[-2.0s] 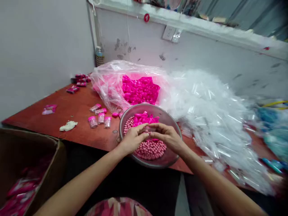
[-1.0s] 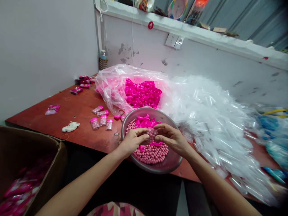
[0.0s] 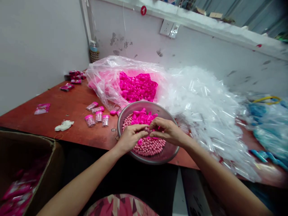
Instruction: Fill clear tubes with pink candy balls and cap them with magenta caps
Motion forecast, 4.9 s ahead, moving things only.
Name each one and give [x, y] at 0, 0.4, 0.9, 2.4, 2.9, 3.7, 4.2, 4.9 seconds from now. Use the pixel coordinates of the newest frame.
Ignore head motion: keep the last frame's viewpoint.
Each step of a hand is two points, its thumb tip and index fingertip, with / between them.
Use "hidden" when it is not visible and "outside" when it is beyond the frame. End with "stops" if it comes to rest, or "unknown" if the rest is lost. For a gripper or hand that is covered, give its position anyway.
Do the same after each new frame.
clear plastic tube: [148, 130] [146, 128] [149, 131] [145, 129] [107, 101] [103, 111] stops
magenta cap: hidden hidden [159, 125] [147, 122] [110, 96] [106, 107] stops
clear plastic tube: hidden hidden [150, 111] hidden hidden [151, 121] [139, 139] [135, 128]
left hand: [149, 133]/[152, 127] [147, 128]/[149, 124] [150, 131]/[155, 129] [144, 126]/[147, 123] [109, 99]/[106, 93] [150, 127]/[154, 126] [131, 122]/[133, 119] [129, 122]/[130, 114]
right hand: [149, 135]/[150, 131] [156, 138]/[155, 134] [161, 127]/[158, 123] [142, 133]/[148, 116] [146, 120]/[145, 116] [152, 125]/[150, 120] [139, 138]/[142, 139] [136, 130]/[136, 127]

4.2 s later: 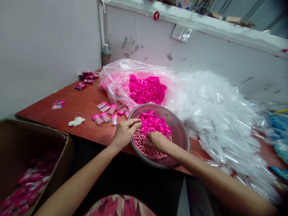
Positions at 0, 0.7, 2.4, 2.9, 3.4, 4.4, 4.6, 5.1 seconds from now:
clear plastic tube: [146, 140] [143, 129] hidden hidden hidden [149, 128] [153, 129] [153, 133]
magenta cap: hidden hidden hidden hidden hidden hidden [166, 113] [156, 130]
left hand: [140, 123]/[142, 120] [139, 122]/[140, 115] unknown
right hand: [146, 140]/[149, 141] [144, 131]/[145, 128] [196, 149]/[197, 143] [182, 147]/[182, 145] [195, 144]/[191, 142] [162, 127]/[163, 127] [168, 121]/[163, 119] [161, 134]/[158, 132]

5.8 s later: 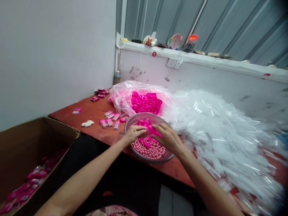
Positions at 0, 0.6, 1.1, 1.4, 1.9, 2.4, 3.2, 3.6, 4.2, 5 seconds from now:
clear plastic tube: [146, 132] [146, 135] [134, 128] [128, 124] [118, 118] stops
magenta cap: [150, 130] [149, 129] [137, 123] [131, 120] [121, 116] stops
clear plastic tube: hidden hidden [192, 158] [189, 153] hidden hidden [140, 132] [145, 128] [147, 134] [143, 127]
right hand: [151, 135]/[150, 124] [143, 138]/[150, 122] [198, 158]/[191, 151] [191, 155]/[188, 150] [148, 146]/[147, 149] [138, 142]/[136, 142] [140, 130]/[139, 130] [148, 127]/[147, 122] [152, 136]/[154, 137] [151, 130]/[150, 131]

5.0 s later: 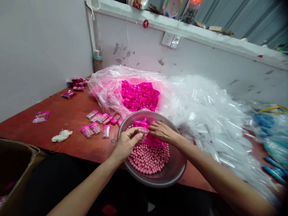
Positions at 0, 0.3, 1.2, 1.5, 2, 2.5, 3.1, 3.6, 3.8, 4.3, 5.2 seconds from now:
clear plastic tube: [143, 134] [143, 135] [143, 137] [145, 138] [147, 144] [126, 131] [104, 118] stops
magenta cap: hidden [153, 127] [148, 132] [152, 136] [151, 140] [130, 128] [107, 114] stops
clear plastic tube: hidden hidden hidden hidden hidden hidden [208, 142] [176, 151] [170, 151] [160, 153] [145, 157]
clear plastic tube: hidden hidden hidden hidden hidden hidden [202, 150] [168, 153] [152, 136] [144, 147] [144, 147]
left hand: [143, 134]/[145, 130] [145, 137]/[148, 134] [145, 136]/[148, 131] [147, 138]/[149, 133] [147, 141]/[150, 135] [122, 109]/[116, 100] [176, 152]/[173, 138] [164, 151]/[165, 151] [148, 134]/[149, 129] [138, 128]/[139, 122] [136, 135]/[137, 128]
right hand: [152, 135]/[150, 135] [154, 131]/[153, 128] [153, 141]/[150, 132] [163, 136]/[158, 134] [152, 138]/[146, 139] [198, 147]/[195, 144] [209, 145]/[206, 133] [182, 151]/[177, 146] [172, 151]/[170, 146] [139, 156]/[136, 157] [147, 155]/[146, 159]

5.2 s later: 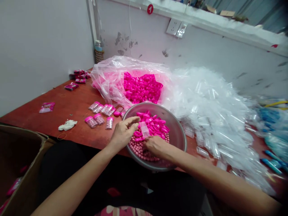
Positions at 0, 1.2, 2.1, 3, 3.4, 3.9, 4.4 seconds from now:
clear plastic tube: [146, 146] [150, 126] [145, 126] [148, 129] [149, 133] [150, 139] [148, 134]
magenta cap: hidden hidden hidden hidden [154, 131] [155, 137] [153, 127]
left hand: [138, 124]/[140, 118] [151, 128]/[152, 124] [147, 125]/[149, 123] [148, 128]/[150, 126] [152, 133]/[156, 130] [152, 140]/[158, 133] [148, 129]/[151, 123]
right hand: [149, 144]/[148, 148] [161, 126]/[156, 121] [157, 132]/[157, 130] [154, 133]/[151, 129] [156, 135]/[155, 131] [156, 140]/[156, 140] [173, 139]/[162, 126]

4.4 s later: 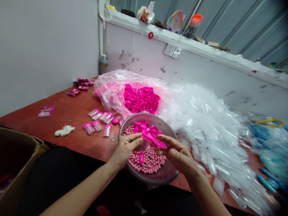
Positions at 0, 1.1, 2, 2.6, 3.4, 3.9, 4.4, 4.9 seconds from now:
clear plastic tube: [144, 143] [121, 115] hidden hidden hidden hidden hidden hidden
magenta cap: [149, 137] [125, 111] hidden hidden hidden hidden hidden hidden
clear plastic tube: [142, 143] [142, 143] [153, 135] [152, 140] [137, 125] hidden hidden hidden
clear plastic tube: hidden hidden [157, 133] [169, 133] [159, 138] [151, 141] [150, 142] [147, 135]
left hand: [145, 139]/[147, 133] [122, 113]/[122, 107] [152, 135]/[151, 133] [152, 137]/[151, 137] [138, 142]/[140, 146] [151, 145]/[156, 143] [152, 146]/[152, 147] [148, 134]/[149, 134]
right hand: [168, 150]/[158, 136] [155, 130]/[149, 130] [157, 139]/[154, 132] [170, 133]/[165, 126] [140, 160]/[136, 156] [150, 149]/[148, 141] [154, 148]/[153, 144] [161, 144]/[160, 145]

